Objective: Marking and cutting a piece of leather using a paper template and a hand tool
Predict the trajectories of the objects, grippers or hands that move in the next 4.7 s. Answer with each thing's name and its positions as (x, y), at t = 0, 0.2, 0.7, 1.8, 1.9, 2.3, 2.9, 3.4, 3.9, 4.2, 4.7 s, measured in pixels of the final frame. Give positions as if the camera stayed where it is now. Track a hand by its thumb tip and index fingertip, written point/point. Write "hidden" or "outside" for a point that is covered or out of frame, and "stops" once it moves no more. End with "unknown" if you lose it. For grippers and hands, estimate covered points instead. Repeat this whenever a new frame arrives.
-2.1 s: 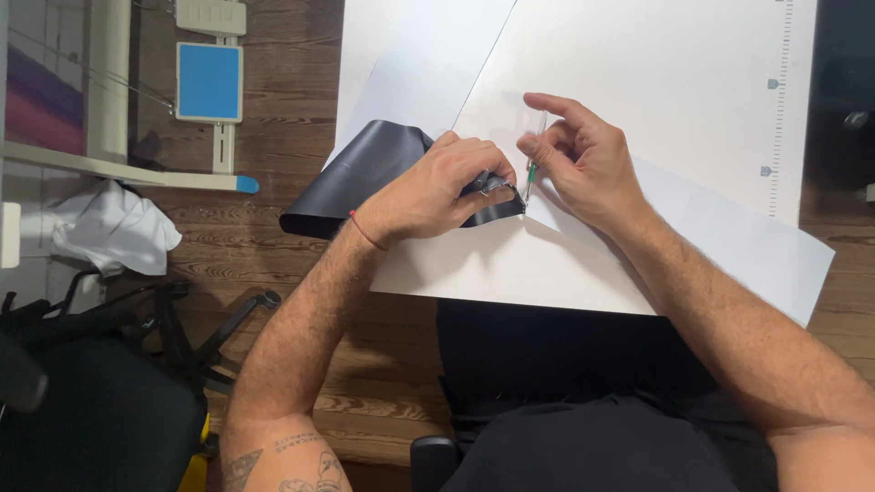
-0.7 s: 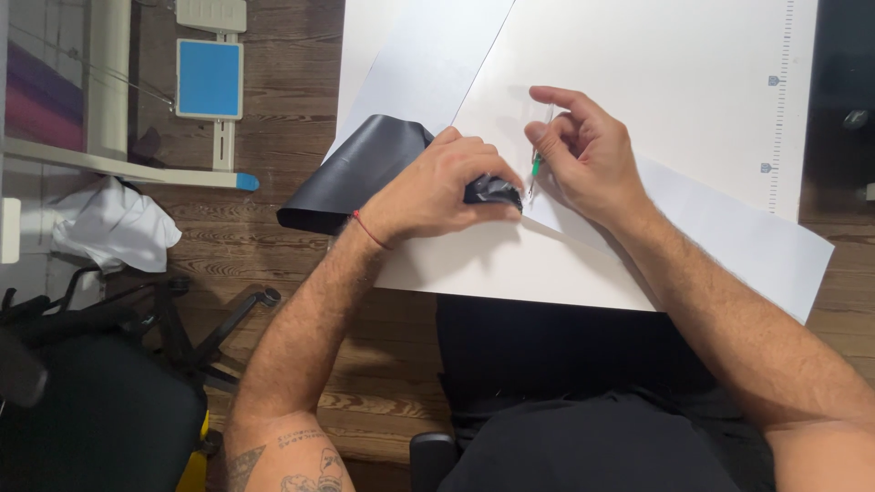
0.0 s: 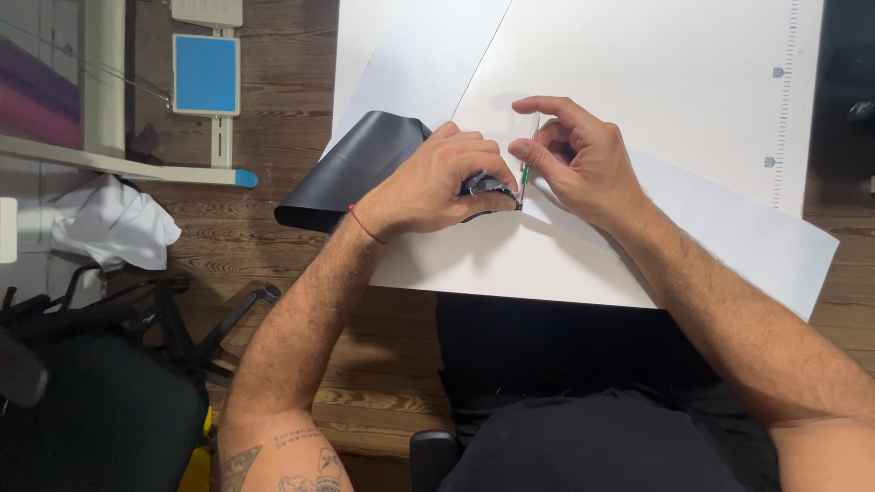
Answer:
black leather strip: (364, 164) (363, 164) (363, 164) (375, 187) (374, 207) (368, 229) stops
green and clear seam ripper: (528, 165) (526, 167) (546, 131) (576, 154) (573, 186) (572, 238) (567, 240) (567, 241) (563, 241) (567, 236) (568, 244)
left hand: (519, 208)/(510, 191) (518, 208)/(510, 191) (511, 212)/(504, 206) (516, 194)/(508, 215) (514, 206)/(507, 227) (508, 223)/(506, 236) stops
right hand: (512, 145)/(515, 108) (510, 148)/(511, 110) (550, 107)/(557, 74) (566, 164)/(571, 152) (561, 197)/(567, 180) (563, 246)/(576, 238) (559, 245)/(574, 240) (561, 246)/(577, 240) (557, 250)/(569, 240) (560, 245)/(570, 232) (561, 250)/(577, 241)

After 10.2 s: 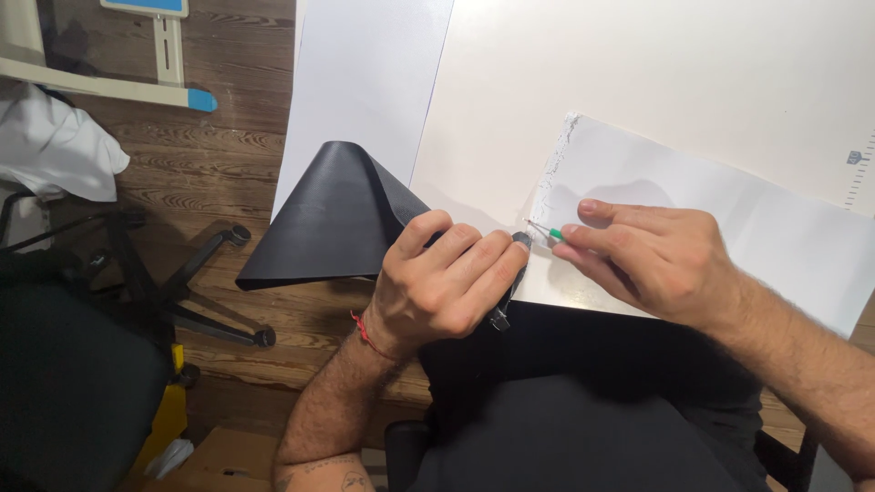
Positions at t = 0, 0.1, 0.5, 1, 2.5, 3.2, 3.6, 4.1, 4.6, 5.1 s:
black leather strip: (334, 221) (334, 223) (334, 224) (333, 223) (332, 221) (331, 222) (338, 221) (338, 234) (337, 234) (356, 264)
green and clear seam ripper: (567, 239) (575, 239) (579, 254) (581, 254) (575, 255) (580, 256) (578, 254) (570, 250) (596, 235) (607, 243)
white strip with frayed edge: (733, 220) (733, 220) (733, 220) (733, 220) (733, 220) (733, 220) (733, 220) (733, 220) (733, 220) (741, 255)
left hand: (511, 238)/(512, 253) (510, 239)/(512, 252) (509, 236)/(513, 250) (510, 241)/(514, 251) (509, 244)/(510, 257) (507, 239)/(512, 247) (514, 247)/(512, 240) (501, 246)/(512, 248) (501, 240)/(515, 253) (515, 283)/(526, 280)
right hand: (559, 250)/(580, 239) (567, 247)/(585, 239) (570, 259)/(588, 251) (572, 258)/(590, 254) (565, 260)/(579, 250) (570, 258)/(586, 251) (566, 261)/(584, 251) (562, 257)/(577, 244) (596, 244)/(604, 236) (608, 252)/(607, 244)

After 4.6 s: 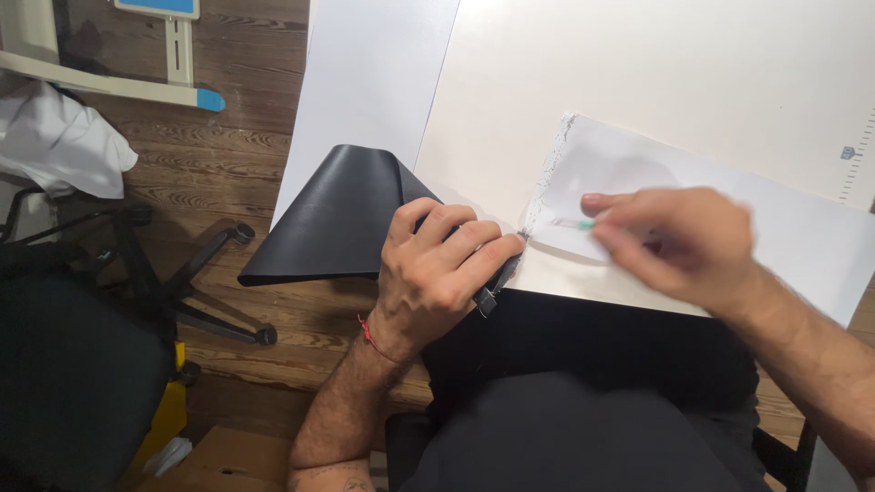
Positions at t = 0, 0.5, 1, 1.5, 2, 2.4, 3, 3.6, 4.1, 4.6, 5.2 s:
black leather strip: (344, 219) (362, 247) (376, 268) (390, 269) (402, 273) (400, 274) (398, 275) (394, 269) (394, 245) (500, 199) (528, 246)
green and clear seam ripper: (596, 227) (606, 234) (593, 278) (595, 305) (604, 319) (602, 315) (598, 313) (616, 297) (692, 234) (793, 153) (777, 91)
white strip with frayed edge: (749, 208) (735, 243) (705, 252) (700, 245) (702, 241) (705, 244) (701, 245) (689, 241) (857, 255) outside outside
plain white strip: (370, 77) (370, 77) (363, 122) (356, 124) (362, 120) (358, 122) (358, 122) (358, 122) (339, 88) (379, 115) (408, 72)
left hand: (503, 227)/(517, 241) (516, 268)/(526, 267) (523, 279)/(513, 284) (531, 274)/(516, 287) (547, 270)/(532, 288) (547, 269)/(533, 287) (549, 271)/(538, 289) (546, 275)/(533, 279) (603, 217)/(589, 170) (654, 200)/(662, 157) (681, 147)/(677, 150)
right hand: (596, 236)/(604, 228) (608, 242)/(607, 236) (600, 287)/(597, 270) (597, 320)/(597, 305) (605, 339)/(611, 319) (602, 337)/(607, 317) (593, 337)/(595, 318) (623, 314)/(631, 299) (671, 264)/(657, 243) (755, 176)/(757, 148) (808, 67)/(760, 82)

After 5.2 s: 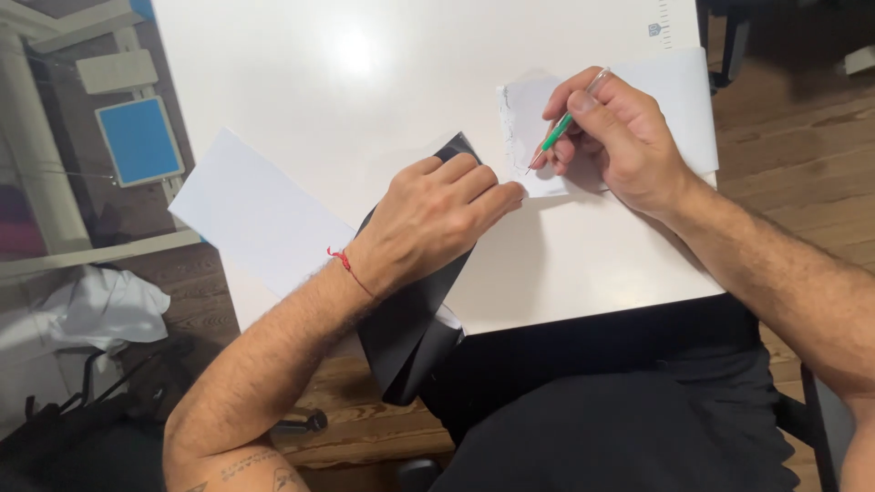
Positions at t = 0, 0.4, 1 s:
green and clear seam ripper: (567, 120) (571, 138) (579, 149)
white strip with frayed edge: (656, 93) (620, 75) (608, 78)
plain white strip: (260, 221) (268, 198) (268, 198)
right hand: (576, 98)/(555, 116) (577, 121)/(561, 138) (582, 146)/(572, 148)

